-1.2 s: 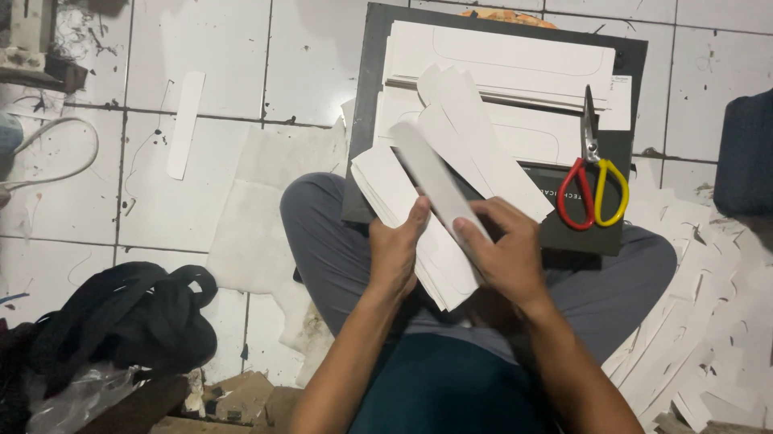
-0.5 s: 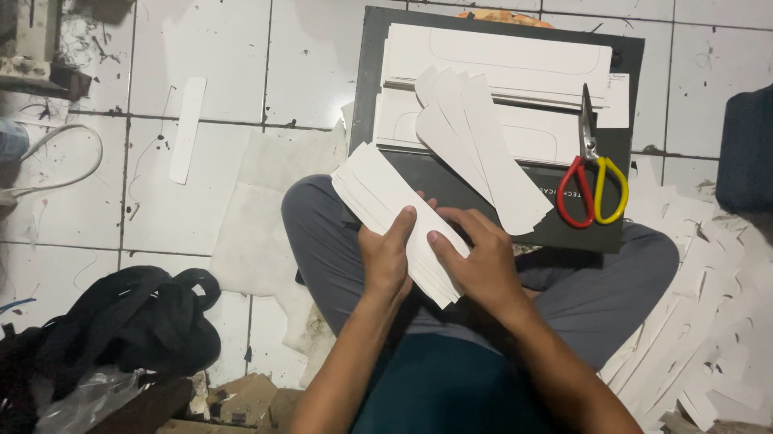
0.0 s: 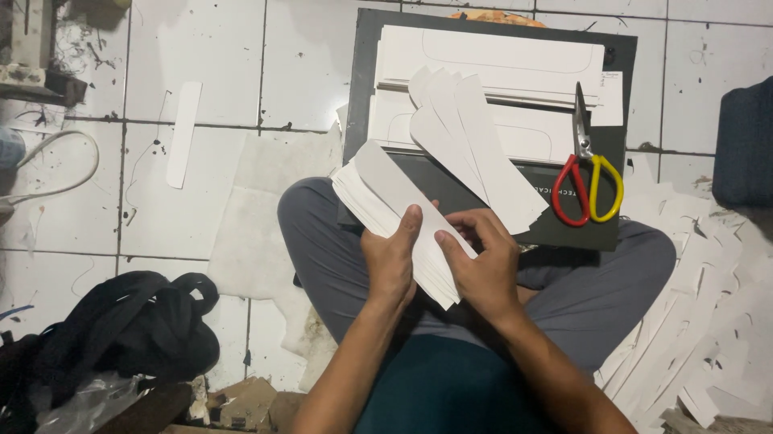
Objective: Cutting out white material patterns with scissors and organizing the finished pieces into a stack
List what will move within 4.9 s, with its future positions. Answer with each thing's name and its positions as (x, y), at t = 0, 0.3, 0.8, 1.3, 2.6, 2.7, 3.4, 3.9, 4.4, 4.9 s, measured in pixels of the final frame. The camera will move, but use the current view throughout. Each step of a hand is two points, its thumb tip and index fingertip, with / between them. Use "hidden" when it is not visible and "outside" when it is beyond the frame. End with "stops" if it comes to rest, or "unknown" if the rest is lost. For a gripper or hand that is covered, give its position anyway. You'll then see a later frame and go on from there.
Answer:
stack of white cut strips: (396, 231) (400, 227) (408, 229) (403, 232) (379, 226) (385, 227) (396, 226) (401, 226) (404, 227) (416, 232)
white cut strip: (411, 207) (480, 148) (494, 152) (494, 152) hidden hidden hidden hidden hidden hidden
white cut strip: hidden hidden (419, 222) (432, 207) (495, 142) (495, 142) (495, 142) hidden hidden hidden
white cut strip: hidden hidden hidden hidden (412, 214) (416, 216) (430, 215) (475, 193) (495, 144) hidden
white cut strip: hidden hidden hidden hidden hidden hidden hidden (422, 219) (433, 223) (489, 136)
left hand: (420, 207)/(398, 202) (399, 207)/(387, 198) (435, 209)/(416, 210) (423, 204)/(409, 209) (397, 211)/(379, 215) (409, 208)/(388, 213) (418, 211)/(398, 213) (416, 213)/(396, 216) (424, 212)/(404, 221) (417, 216)/(412, 205)
right hand: (438, 233)/(447, 220) (502, 188)/(509, 173) (444, 232)/(453, 207) (454, 226)/(465, 219) (472, 200)/(479, 191) (451, 221)/(456, 208) (469, 216)/(471, 212) (487, 194)/(488, 194) (467, 209)/(470, 199) (475, 175)/(493, 148)

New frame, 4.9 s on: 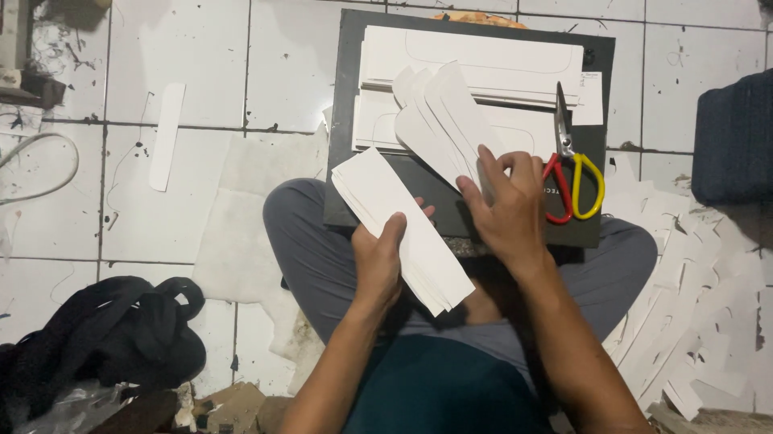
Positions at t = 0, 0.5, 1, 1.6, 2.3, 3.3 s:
stack of white cut strips: (402, 231) (394, 233) (383, 233) (396, 235) stops
white cut strip: (411, 224) (419, 213) (503, 131) (484, 140) hidden hidden
white cut strip: hidden hidden (407, 218) (446, 196) (493, 153) hidden
white cut strip: hidden hidden hidden hidden (414, 220) (497, 148)
left hand: (403, 215)/(399, 205) (424, 214)/(406, 213) (404, 210)/(388, 217) (413, 214)/(403, 204) (412, 216)/(395, 217) (407, 216)/(395, 222)
right hand: (461, 174)/(478, 148) (426, 228)/(433, 201) (512, 166)/(515, 148) (457, 206)/(457, 197) (427, 231)/(430, 213) (435, 215)/(443, 194)

